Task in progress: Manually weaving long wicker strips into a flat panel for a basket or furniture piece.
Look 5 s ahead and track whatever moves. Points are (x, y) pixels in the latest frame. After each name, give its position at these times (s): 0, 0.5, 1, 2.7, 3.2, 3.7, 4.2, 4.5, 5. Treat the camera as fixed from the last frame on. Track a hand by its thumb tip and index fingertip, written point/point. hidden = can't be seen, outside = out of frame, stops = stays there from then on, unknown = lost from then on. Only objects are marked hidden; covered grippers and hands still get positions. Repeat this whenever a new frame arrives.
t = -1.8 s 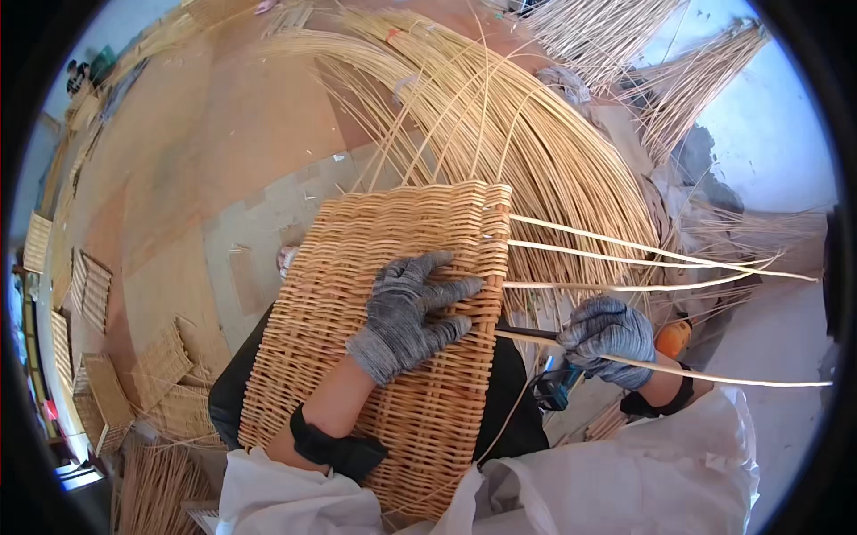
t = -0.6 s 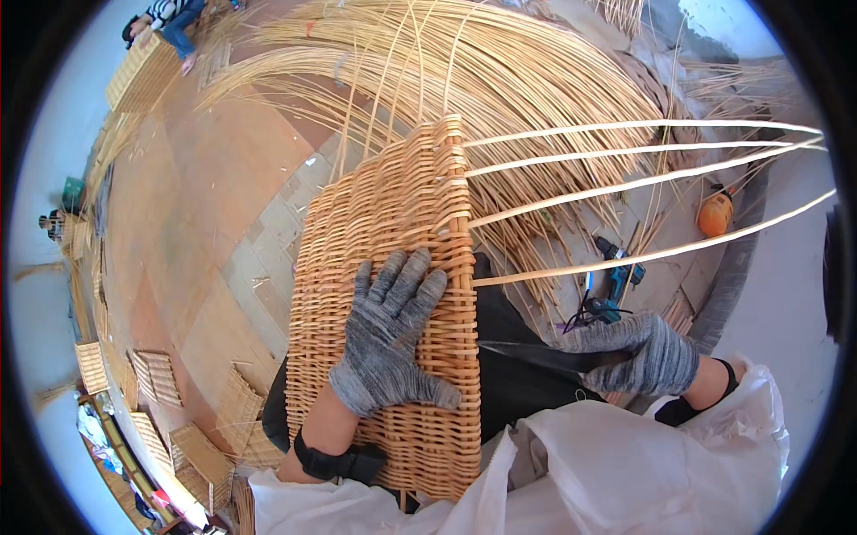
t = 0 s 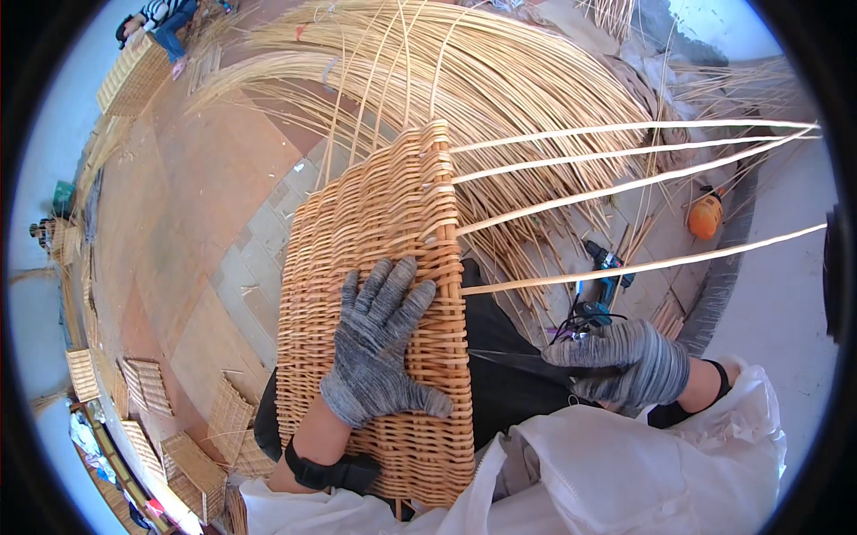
woven wicker panel: (375, 314) (370, 306) (366, 299) (359, 288) (358, 238) (351, 285) (349, 327) (365, 316) (353, 337)
wooden-handled metal awl: (560, 369) (564, 363) (543, 312) (517, 314) (538, 317) (509, 311) (497, 282) (499, 275) (510, 288)
small bunch of wicker strips: hidden hidden hidden hidden hidden hidden (558, 223) (539, 282) (750, 304)
long wicker strip: (656, 265) (637, 238) (613, 210) (639, 236) (622, 275) (659, 238) (691, 191) (689, 192) (696, 202)
right hand: (584, 389)/(557, 360) (595, 385)/(563, 347) (578, 330)/(539, 298) (515, 257)/(510, 248) (475, 260)/(479, 253) (509, 241)/(518, 209) (573, 264)/(572, 240) (511, 274)/(497, 261) (782, 249)/(775, 248)

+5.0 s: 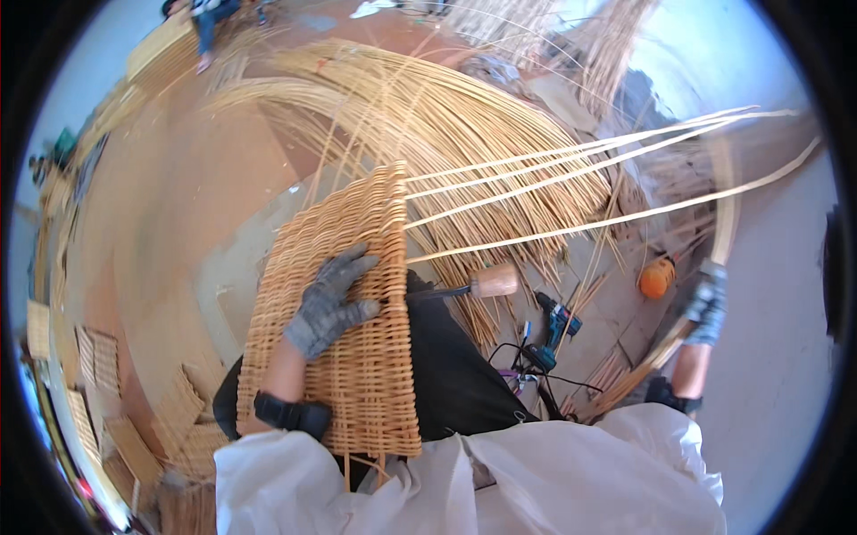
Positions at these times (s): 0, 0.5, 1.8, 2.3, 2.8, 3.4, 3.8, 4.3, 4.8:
woven wicker panel: (335, 314) (330, 326) (338, 309) (339, 306) (341, 313) (339, 318) (338, 305) (334, 288) (337, 311)
wooden-handled metal awl: (469, 289) (469, 285) (475, 292) (480, 295) (481, 293) (484, 288) (480, 283) (547, 301) (534, 278)
small bunch of wicker strips: (690, 318) (518, 70) (327, 232) (363, 231) (368, 237) (369, 233) (362, 228) (353, 224) (366, 228)
long wicker strip: (616, 219) (609, 229) (574, 229) (556, 238) (551, 233) (562, 233) (553, 214) (559, 226) (596, 205)
long wicker strip: hidden hidden (604, 318) (586, 310) (573, 286) (567, 263) (561, 261) (574, 280) (596, 262)
left hand: (383, 307)/(374, 258) (281, 240)/(307, 221) (340, 279)/(323, 229) (403, 352)/(383, 266) (411, 350)/(394, 268) (417, 350)/(393, 264) (398, 312)/(385, 258) (393, 316)/(375, 264) (385, 384)/(373, 279)

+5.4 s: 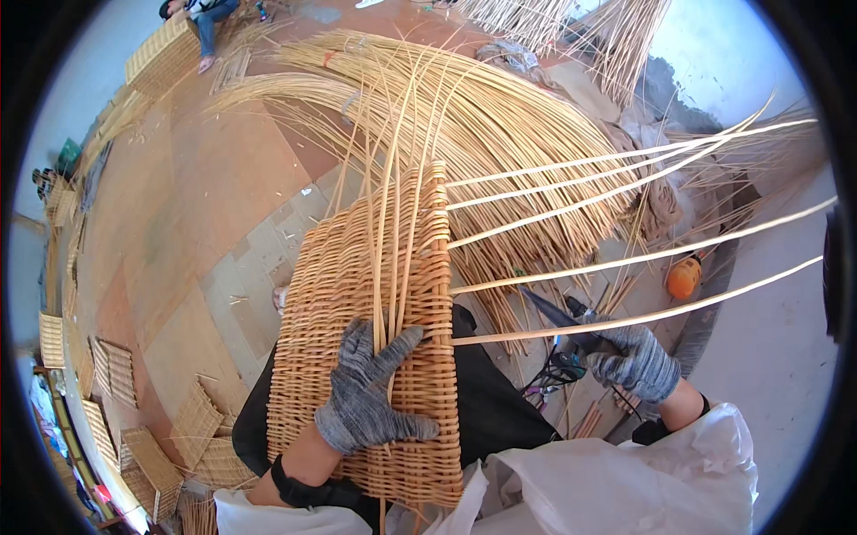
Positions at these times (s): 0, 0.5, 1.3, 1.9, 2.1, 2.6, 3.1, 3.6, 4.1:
woven wicker panel: (368, 341) (373, 341) (369, 335) (362, 323) (363, 337) (363, 337) (355, 366) (352, 367) (370, 351)
wooden-handled metal awl: (573, 329) (548, 406) (538, 365) (524, 354) (532, 375) (517, 371) (500, 337) (520, 350) (526, 329)
small bunch of wicker strips: (394, 267) (396, 281) (406, 276) (403, 273) (407, 284) (401, 284) (365, 295) (445, 297) (325, 254)
long wicker strip: (649, 255) (623, 261) (588, 246) (569, 222) (588, 229) (591, 227) (626, 260) (686, 235) (646, 218)
long wicker strip: (643, 318) (626, 320) (602, 271) (585, 255) (603, 265) (603, 260) (642, 255) (703, 239) (647, 235)
long wicker strip: hidden hidden hidden hidden hidden hidden hidden (485, 224) (665, 325)
left hand: (437, 434)/(414, 333) (444, 433)/(422, 334) (456, 426)/(434, 322) (451, 414)/(426, 313) (456, 428)/(429, 326) (453, 424)/(422, 324) (391, 350)/(368, 282) (449, 410)/(452, 358) (354, 322)/(352, 295)
right hand: (590, 362)/(574, 330) (577, 427)/(551, 395) (580, 378)/(541, 356) (560, 364)/(519, 353) (559, 395)/(523, 372) (538, 386)/(498, 362) (520, 344)/(479, 327) (455, 283)/(450, 275) (603, 345)/(585, 329)

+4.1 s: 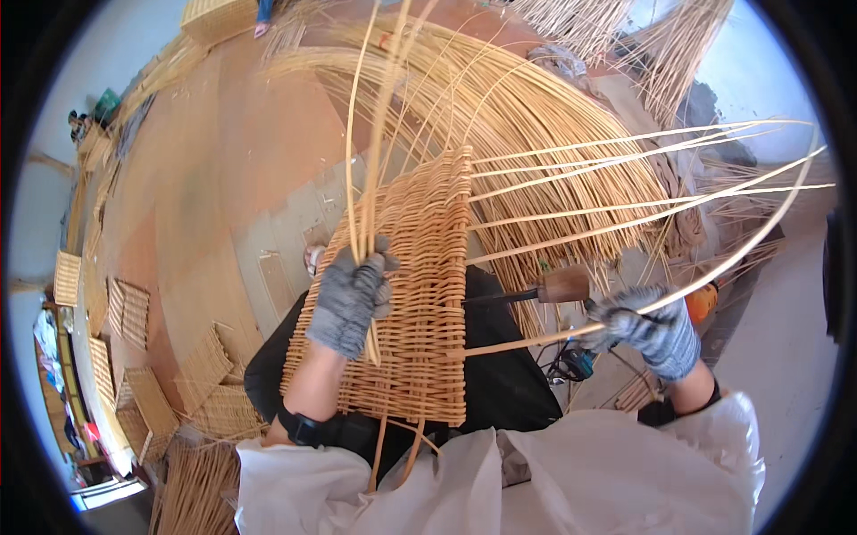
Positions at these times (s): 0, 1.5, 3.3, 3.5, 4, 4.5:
woven wicker panel: (391, 294) (392, 291) (386, 306) (383, 306) (388, 299) (392, 275)
wooden-handled metal awl: (536, 293) (535, 304) (477, 375) (477, 373) (489, 388) (545, 366)
small bunch of wicker strips: (366, 201) (405, 231) (420, 281) (420, 282) (428, 264) (425, 244)
long wicker strip: (649, 203) (590, 203) (604, 204) (600, 205) (595, 202) (592, 203)
long wicker strip: (649, 218) (603, 227) (622, 274) (619, 282) (611, 278) (604, 289)
long wicker strip: (663, 302) (618, 306) hidden hidden hidden hidden
left hand: (382, 263)/(383, 242) (456, 357)/(445, 275) (415, 421)/(415, 337) (414, 413)/(414, 342) (437, 409)/(429, 322) (442, 405)/(432, 293)
right hand: (604, 313)/(589, 300) (584, 328)/(574, 314) (456, 436)/(493, 395) (449, 428)/(487, 395) (476, 416)/(498, 378) (565, 404)/(545, 356)

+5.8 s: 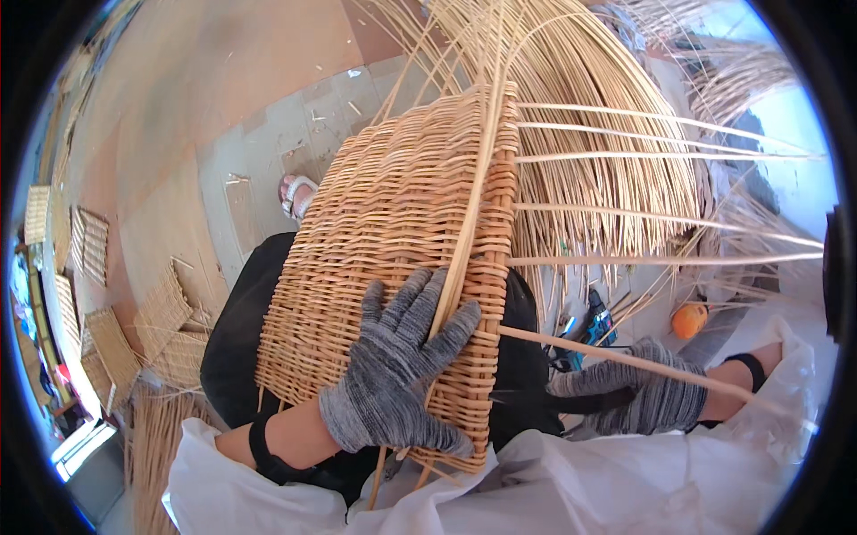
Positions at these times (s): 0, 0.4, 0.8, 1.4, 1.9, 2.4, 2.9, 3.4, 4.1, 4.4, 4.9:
woven wicker panel: (395, 274) (392, 280) (390, 286) (367, 398) (388, 335) (392, 308) (391, 314) (387, 316) (390, 309) (384, 316) (399, 301)
wooden-handled metal awl: (565, 403) (558, 408) (567, 400) (570, 447) (572, 390) (572, 379) (581, 393) (575, 395) (561, 371) (579, 372) (592, 417)
small bunch of wicker strips: (466, 241) (474, 233) (480, 226) (485, 353) (413, 243) (444, 234) (434, 238) (428, 246) (445, 227) (432, 234) (442, 245)
long wicker strip: (669, 261) (688, 265) (704, 269) (765, 387) (746, 310) (717, 280) (709, 283) (688, 276) (711, 263) (721, 275) (673, 274)
long wicker strip: (663, 370) (680, 370) (696, 369) (740, 449) (709, 394) (689, 355) (693, 373) (685, 376) (702, 353) (707, 361) (663, 378)
right hand: (606, 410)/(573, 386) (562, 412)/(549, 387) (569, 399)/(566, 402) (532, 362)/(520, 319) (662, 434)/(644, 408) (677, 437)/(672, 417) (697, 448)/(706, 429) (625, 432)/(633, 415) (585, 396)/(597, 397) (653, 435)/(655, 415) (745, 460)/(713, 463)

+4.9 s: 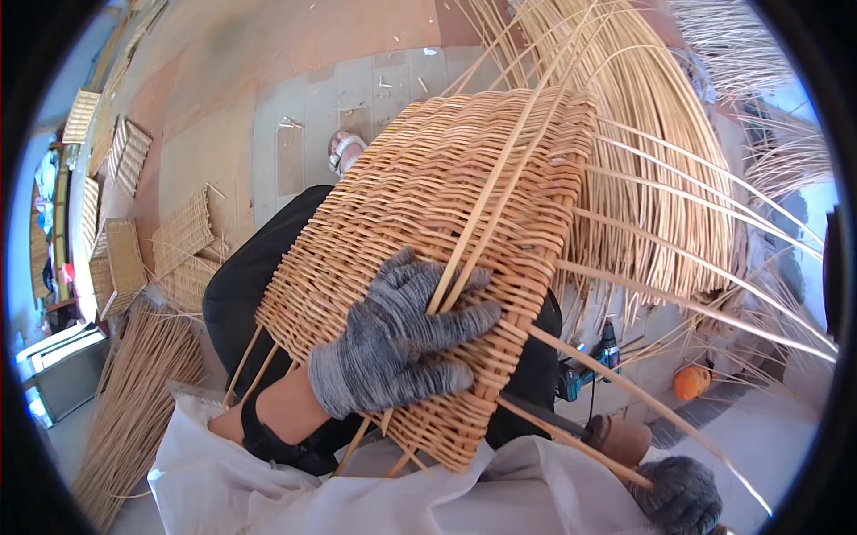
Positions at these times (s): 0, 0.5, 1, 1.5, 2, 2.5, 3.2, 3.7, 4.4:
woven wicker panel: (426, 265) (440, 243) (407, 277) (410, 283) (430, 284) (434, 247) (437, 243) (443, 242) (429, 242)
wooden-handled metal awl: (584, 432) (594, 414) (583, 416) (568, 366) (630, 369) (554, 410) (526, 424) (528, 437) (548, 417)
small bunch of wicker strips: (482, 221) (488, 226) (489, 216) (480, 216) (491, 227) (499, 212) (494, 226) (484, 221) (506, 220)
long wicker strip: (696, 308) (691, 285) (754, 336) (720, 318) (743, 315) (712, 269) (675, 256) (678, 252) (701, 249)
long wicker strip: (663, 411) (660, 383) (683, 405) (691, 404) (708, 388) (678, 352) (643, 348) (650, 345) (669, 340)
long wicker strip: (636, 477) (645, 460) outside (657, 452) (699, 398) (668, 377) (633, 372) (642, 365) (660, 363)
left hand: (469, 390)/(496, 319) (473, 378)/(499, 321) (468, 352)/(496, 302) (485, 339)/(496, 267) (461, 363)/(483, 276) (423, 413)/(468, 281) (417, 423)/(455, 300) (428, 415)/(463, 293) (455, 417)/(480, 291)
right hand: (713, 524)/(684, 517) (727, 493)/(688, 493) unknown

